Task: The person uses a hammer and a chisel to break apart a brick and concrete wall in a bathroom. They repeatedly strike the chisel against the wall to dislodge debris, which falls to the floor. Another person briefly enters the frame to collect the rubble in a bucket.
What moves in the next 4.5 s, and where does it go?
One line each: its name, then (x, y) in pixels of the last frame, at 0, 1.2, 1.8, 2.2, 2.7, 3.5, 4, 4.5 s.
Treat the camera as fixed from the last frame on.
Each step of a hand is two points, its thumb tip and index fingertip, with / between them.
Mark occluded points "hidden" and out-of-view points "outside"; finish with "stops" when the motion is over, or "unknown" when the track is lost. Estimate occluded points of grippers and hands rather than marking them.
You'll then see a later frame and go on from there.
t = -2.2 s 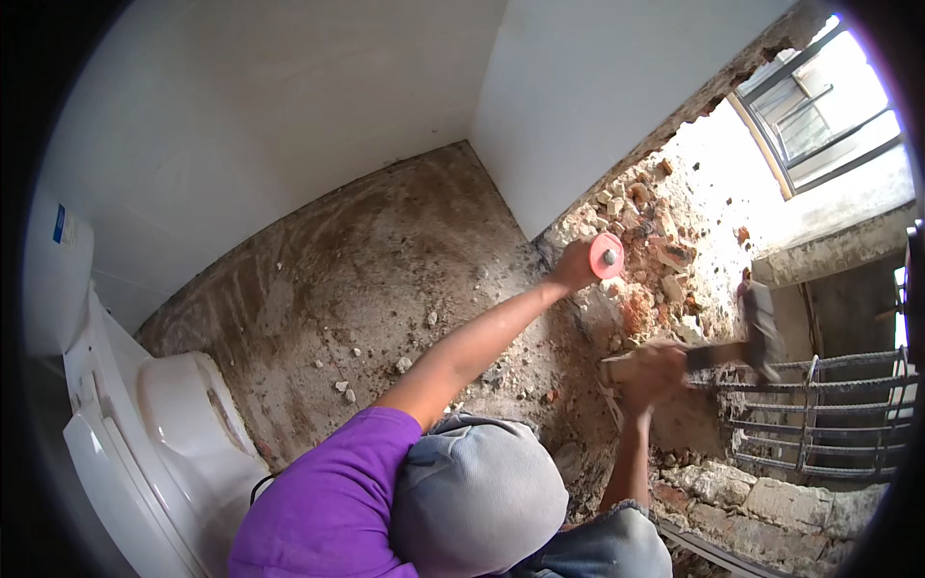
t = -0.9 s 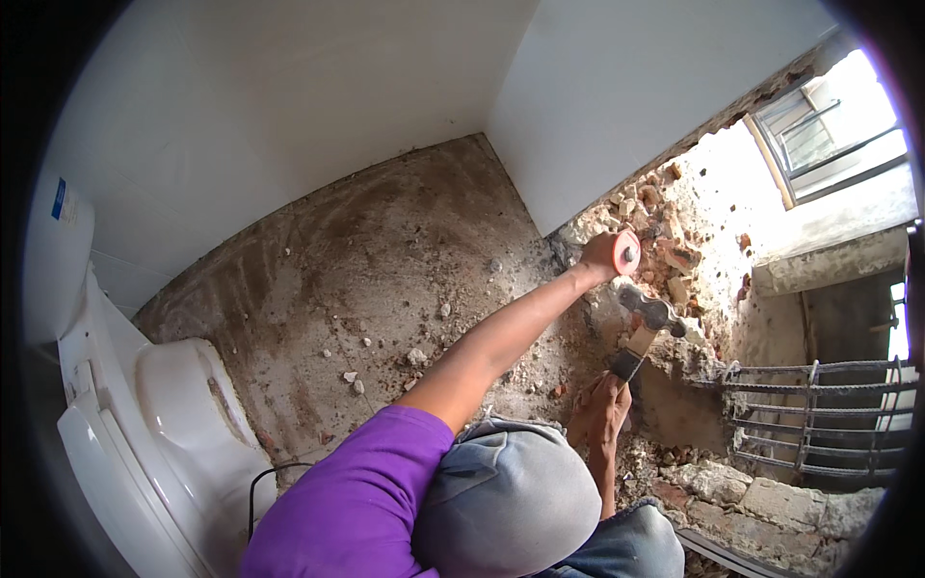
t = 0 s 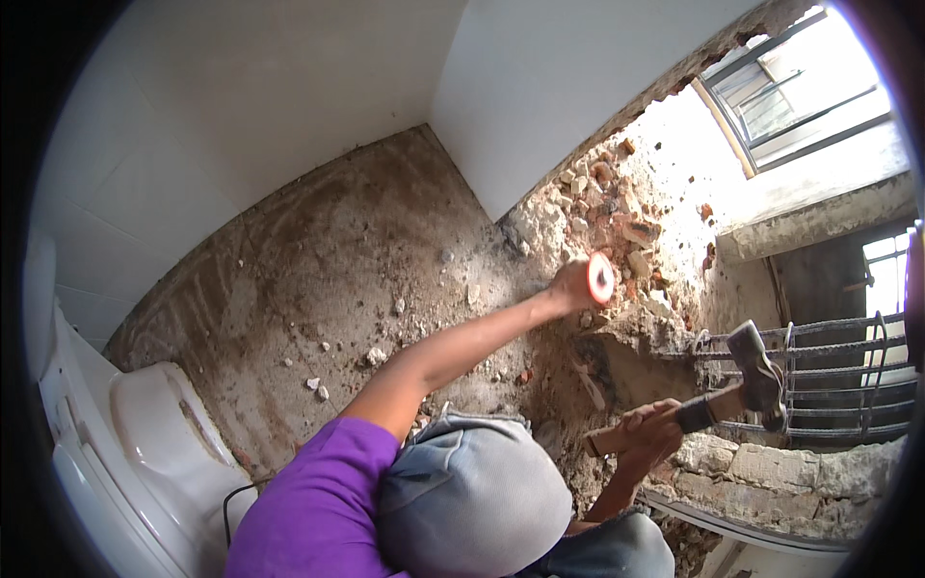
chisel with orange hand guard: (598, 277) (586, 262) (552, 271) (496, 248) (595, 251) (597, 275) (601, 268) (599, 265)
wooden-handled ball-peen hammer: (705, 410) (766, 456) (600, 373) (569, 378) (796, 392) (636, 308) (848, 394) (848, 405)
left hand: (606, 291)/(607, 278) (596, 267)/(595, 255) (560, 267)/(554, 257) (512, 253)/(511, 237) (604, 265)/(611, 253) (607, 290)/(612, 279) (606, 290)/(615, 270) (602, 282)/(611, 266)
right hand: (677, 429)/(663, 406) (727, 458)/(733, 407) (586, 394)/(581, 387) (568, 399)/(556, 396) (758, 394)/(760, 363) (630, 331)/(626, 331) (783, 329)/(796, 328) (858, 411)/(857, 385)

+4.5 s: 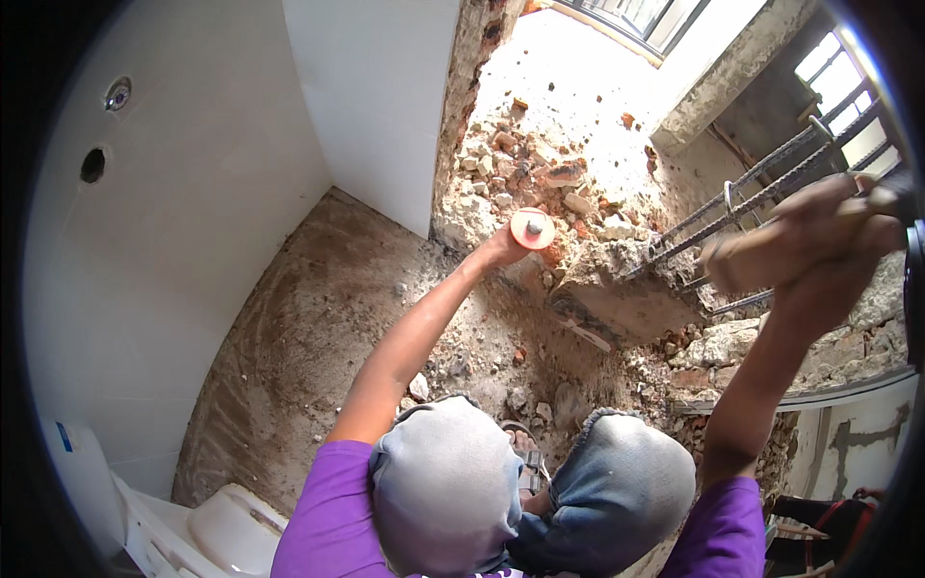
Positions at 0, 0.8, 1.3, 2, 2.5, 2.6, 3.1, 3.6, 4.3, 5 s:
chisel with orange hand guard: (532, 228) (532, 231) (531, 228) (507, 211) (518, 229) (527, 232) (522, 214) stops
wooden-handled ball-peen hammer: (824, 234) (635, 234) (649, 222) (617, 283) (561, 243) (568, 242) (606, 231) (832, 200) (810, 234) (620, 222)
left hand: (542, 242)/(544, 223) (546, 246)/(548, 228) (544, 242)/(547, 218) (521, 221)/(524, 202) (532, 235)/(537, 216) (540, 239)/(544, 220) (537, 229)/(536, 210) stops
right hand: (839, 235)/(823, 208) (615, 262)/(607, 261) (631, 260)/(625, 264) (611, 313)/(598, 316) (570, 274)/(572, 274) (571, 275)/(569, 276) (589, 266)/(580, 264) (750, 184)/(725, 170) (744, 197)/(725, 175) (591, 250)/(580, 247)

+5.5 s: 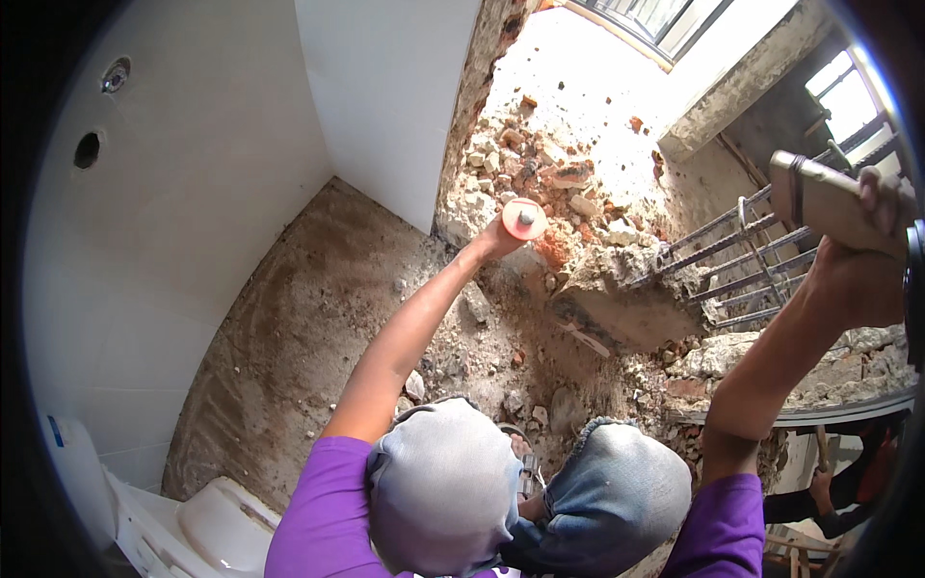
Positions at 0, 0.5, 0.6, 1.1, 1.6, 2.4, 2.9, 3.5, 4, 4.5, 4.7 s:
chisel with orange hand guard: (523, 220) (522, 220) (521, 221) (509, 236) (452, 269) (538, 295) (526, 267) (520, 246) (507, 230) (506, 223) (500, 216)
wooden-handled ball-peen hammer: (853, 210) (820, 185) (844, 225) (569, 307) (514, 404) (497, 418) (497, 416) (495, 411) (629, 327) (620, 270) (544, 262)
left hand: (534, 234)/(537, 215) (536, 235)/(536, 215) (537, 236)/(538, 215) (525, 241)/(524, 223) (475, 262)/(472, 259) (548, 298)/(549, 289) (531, 269)/(532, 262) (525, 250)/(523, 243) (512, 236)/(512, 225) (513, 230)/(511, 212) (514, 226)/(510, 209)
right hand: (862, 233)/(838, 194) (777, 243)/(757, 222) (880, 221)/(853, 155) (568, 349)/(568, 359) (518, 436)/(518, 442) (502, 456)/(503, 450) (504, 450)/(503, 447) (506, 441)/(502, 440) (588, 349)/(584, 339) (589, 291)/(586, 277) (536, 285)/(540, 285)

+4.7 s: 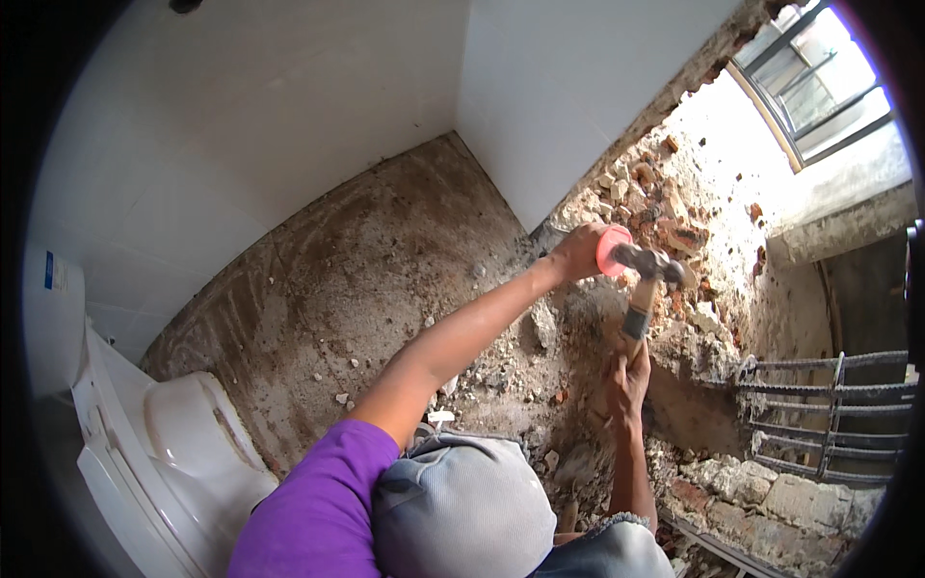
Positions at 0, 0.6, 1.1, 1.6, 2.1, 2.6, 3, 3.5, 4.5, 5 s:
chisel with orange hand guard: (611, 250) (620, 261) (626, 270) (629, 256) (616, 253) (617, 258) (622, 279) (627, 251) (646, 265) (645, 263)
wooden-handled ball-peen hammer: (636, 319) (656, 353) (663, 394) (757, 406) (814, 410) (668, 361) (742, 425) (656, 339) (751, 390) (695, 348)
left hand: (621, 267)/(624, 248) (624, 274)/(624, 262) (640, 281)/(637, 265) (640, 266)/(639, 248) (626, 267)/(626, 247) (630, 266)/(631, 257) (642, 286)/(641, 276) (636, 262)/(634, 245) (654, 274)/(654, 259) (652, 272)/(653, 257)
right hand: (619, 339)/(621, 339) (638, 375)/(631, 371) (643, 414)/(636, 401) (736, 389)/(730, 375) (754, 404)/(758, 375) (650, 382)/(640, 384) (715, 441)/(714, 414) (640, 368)/(637, 359) (715, 398)/(725, 385) (671, 388)/(666, 380)

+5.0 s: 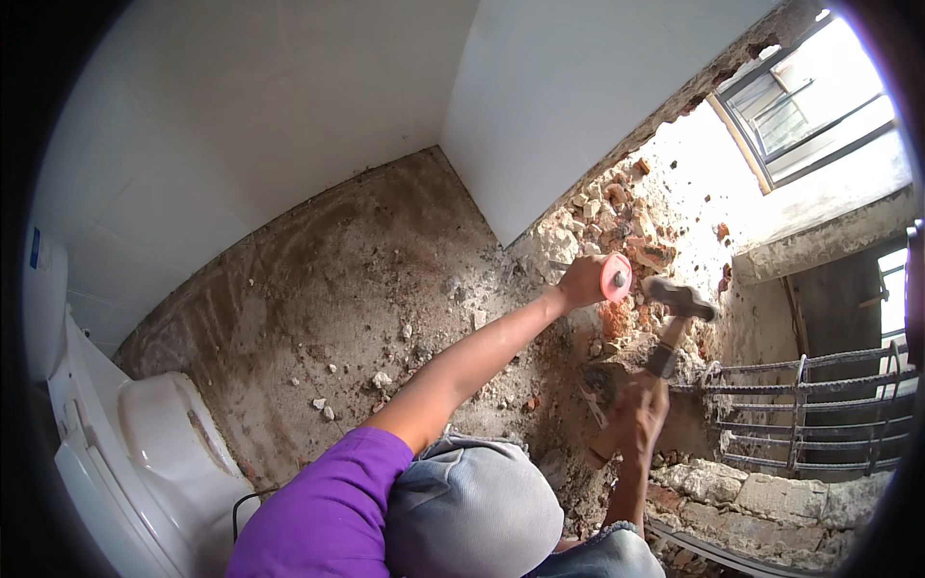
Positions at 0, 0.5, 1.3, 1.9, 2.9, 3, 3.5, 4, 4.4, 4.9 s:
chisel with orange hand guard: (614, 277) (607, 277) (615, 288) (599, 277) (559, 310) (535, 343) (434, 240) (499, 343) (449, 266) (531, 387)
wooden-handled ball-peen hammer: (662, 355) (633, 343) (623, 392) (741, 409) (595, 403) (568, 420) (468, 447) (470, 447) (464, 429) (474, 459)
left hand: (621, 287)/(622, 273) (621, 284)/(623, 268) (626, 302)/(622, 288) (609, 286)/(609, 267) (579, 321)/(578, 307) (552, 352)/(556, 341) (439, 218)/(446, 226) (514, 325)/(515, 336) (450, 242)/(457, 248) (532, 403)/(535, 393)
right hand: (640, 392)/(635, 385) (612, 364)/(608, 368) (614, 415)/(602, 415) (723, 404)/(712, 380) (583, 418)/(574, 427) (561, 439)/(549, 448) (463, 473)/(465, 472) (465, 470)/(465, 470) stops

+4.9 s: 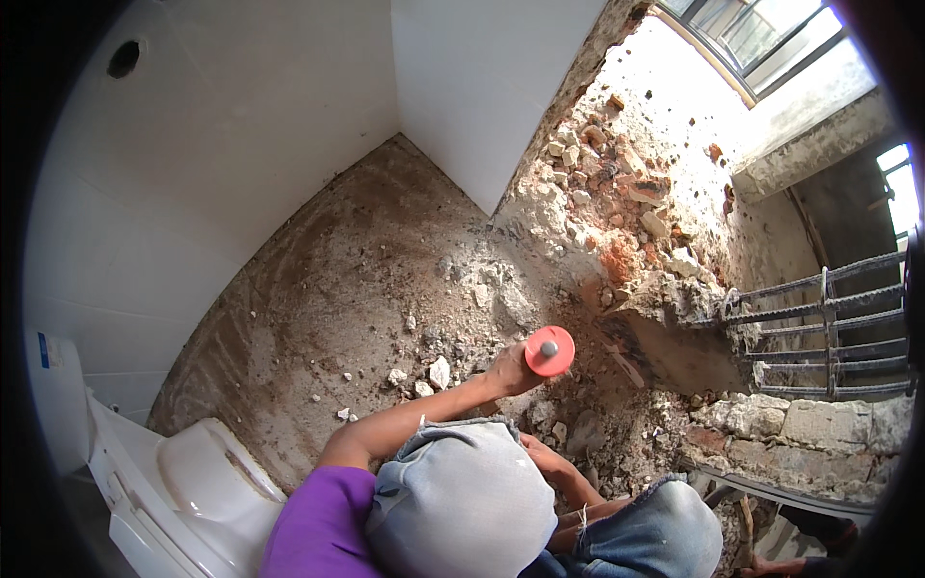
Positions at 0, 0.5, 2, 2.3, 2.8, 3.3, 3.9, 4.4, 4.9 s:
chisel with orange hand guard: (548, 351) (542, 408) (493, 303) (495, 303) (496, 302) (502, 298) (501, 301) (499, 299) (490, 292)
wooden-handled ball-peen hammer: (506, 436) (521, 462) (530, 419) (512, 427) (527, 386) (532, 368) (525, 418) (543, 360) (539, 379)
left hand: (553, 368)/(554, 357) (559, 391)/(559, 387) (499, 284)/(505, 279) (498, 282)/(506, 286) (500, 278)/(508, 286) (505, 280)/(513, 287) (503, 282)/(512, 287) (507, 286)/(504, 287) (492, 270)/(495, 275)
right hand: (504, 445)/(504, 445) (502, 446)/(504, 450) (532, 436)/(553, 432) (530, 440)/(545, 417) (545, 401)/(571, 391) (541, 389)/(570, 375) (544, 417)/(557, 387) (550, 380)/(575, 365) (548, 397)/(546, 394)

